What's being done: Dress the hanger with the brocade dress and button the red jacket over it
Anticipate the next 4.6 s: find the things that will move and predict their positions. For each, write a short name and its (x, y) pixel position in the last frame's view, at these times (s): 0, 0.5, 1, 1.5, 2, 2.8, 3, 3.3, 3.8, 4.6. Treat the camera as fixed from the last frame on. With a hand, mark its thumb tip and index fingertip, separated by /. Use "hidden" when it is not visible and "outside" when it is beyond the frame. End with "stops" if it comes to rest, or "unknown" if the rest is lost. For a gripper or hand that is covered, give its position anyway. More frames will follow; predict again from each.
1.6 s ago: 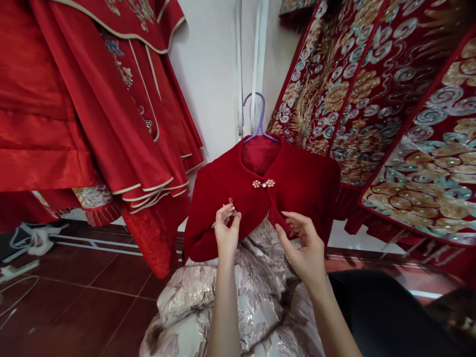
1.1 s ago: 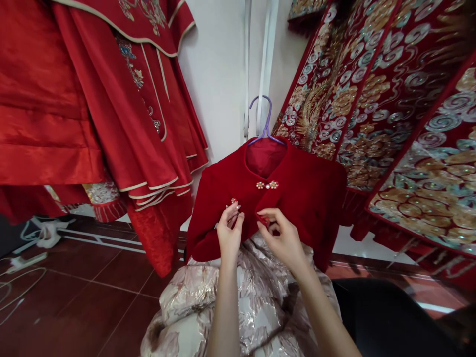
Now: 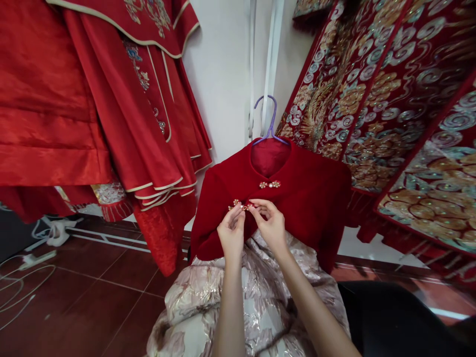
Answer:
left hand: (244, 212)/(241, 204) (243, 210)/(241, 204) (239, 212)/(238, 205) (229, 217)/(230, 215) (232, 229)/(234, 221) (242, 237)/(241, 236) (244, 242)/(245, 237) stops
right hand: (253, 206)/(252, 201) (250, 206)/(246, 202) (251, 208)/(247, 203) (279, 260)/(279, 244) (300, 241)/(300, 223) (284, 231)/(282, 224) (284, 230)/(283, 224) (285, 227)/(285, 225) (279, 233)/(280, 232) (248, 237)/(248, 236)

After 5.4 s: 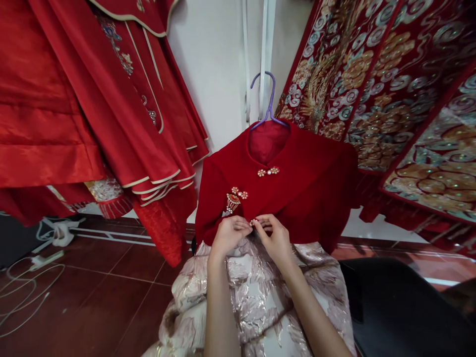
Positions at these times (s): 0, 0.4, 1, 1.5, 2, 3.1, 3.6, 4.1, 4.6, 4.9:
left hand: (251, 230)/(249, 227) (250, 228)/(250, 226) (233, 213)/(228, 205) (246, 224)/(244, 219) (254, 230)/(249, 225) (253, 230)/(249, 226) (257, 225)/(252, 224) (242, 194)/(244, 193) (251, 189)/(251, 192) (271, 175)/(269, 170)
right hand: (257, 221)/(256, 221) (256, 223)/(256, 222) (283, 218)/(293, 212) (267, 220)/(270, 220) (258, 228)/(259, 225) (257, 229)/(259, 226) (259, 230)/(261, 226) (272, 232)/(271, 229) (272, 236)/(273, 232) (288, 238)/(289, 234)

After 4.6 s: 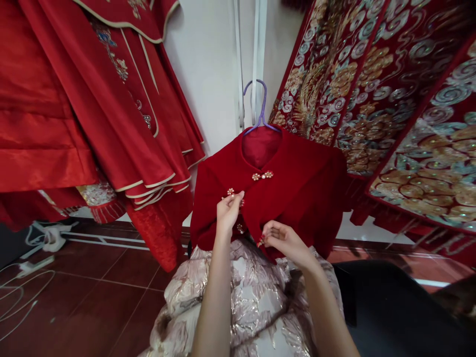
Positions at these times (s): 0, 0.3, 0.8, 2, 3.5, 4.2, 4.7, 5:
red velvet jacket: (266, 191) (267, 193) (270, 191) (267, 195) (333, 204) (351, 217) (347, 233) (334, 252)
pale pink brocade dress: (254, 298) (254, 298) (254, 298) (254, 298) (256, 278) (257, 279) (260, 278) (261, 279)
left hand: (244, 193)/(245, 196) (263, 179)/(262, 174) (268, 175)/(264, 175) (249, 169)/(239, 176) (217, 162)/(205, 162) (214, 164)/(203, 166) stops
right hand: (264, 240)/(265, 236) (280, 242)/(281, 238) (294, 241)/(296, 239) (261, 177)/(277, 161) (315, 162)/(320, 162) (357, 175)/(340, 166) (349, 145)/(340, 152) (319, 148)/(328, 143)

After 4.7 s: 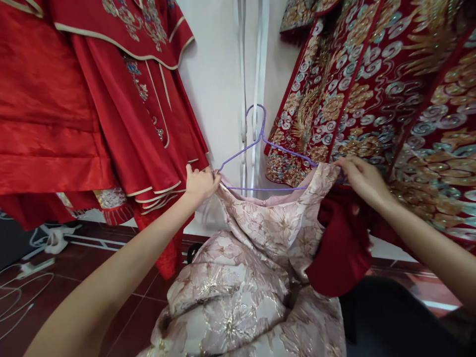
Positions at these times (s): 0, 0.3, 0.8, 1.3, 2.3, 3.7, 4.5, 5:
red velvet jacket: (341, 243) (328, 261) hidden hidden hidden hidden hidden hidden
pale pink brocade dress: (257, 281) (257, 281) (256, 282) (255, 282) (258, 291) (257, 287) stops
left hand: (219, 175)/(210, 177) (219, 176)/(210, 177) (217, 174)/(209, 182) (203, 176)/(204, 183) (229, 172)/(232, 183) (234, 189)/(230, 190) (206, 169)/(208, 165) (219, 170)/(220, 165)
right hand: (340, 162)/(333, 168) (313, 164)/(323, 159) (311, 162)/(324, 167) (331, 175)/(333, 179) (336, 237)/(317, 216) (298, 172)/(295, 167) (308, 159)/(310, 158) (306, 160)/(310, 169)

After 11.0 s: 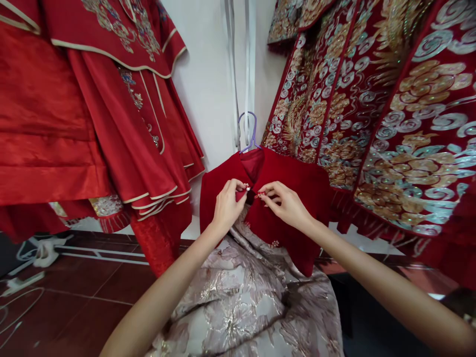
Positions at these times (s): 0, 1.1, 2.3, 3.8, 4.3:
left hand: (245, 194)/(246, 190) (250, 193)/(251, 189) (255, 192)/(256, 192) (216, 217)/(219, 213) (214, 217)/(220, 210)
right hand: (263, 197)/(261, 194) (261, 189)/(256, 186) (260, 191)/(261, 184) (241, 235)/(239, 226) (236, 216)/(231, 210)

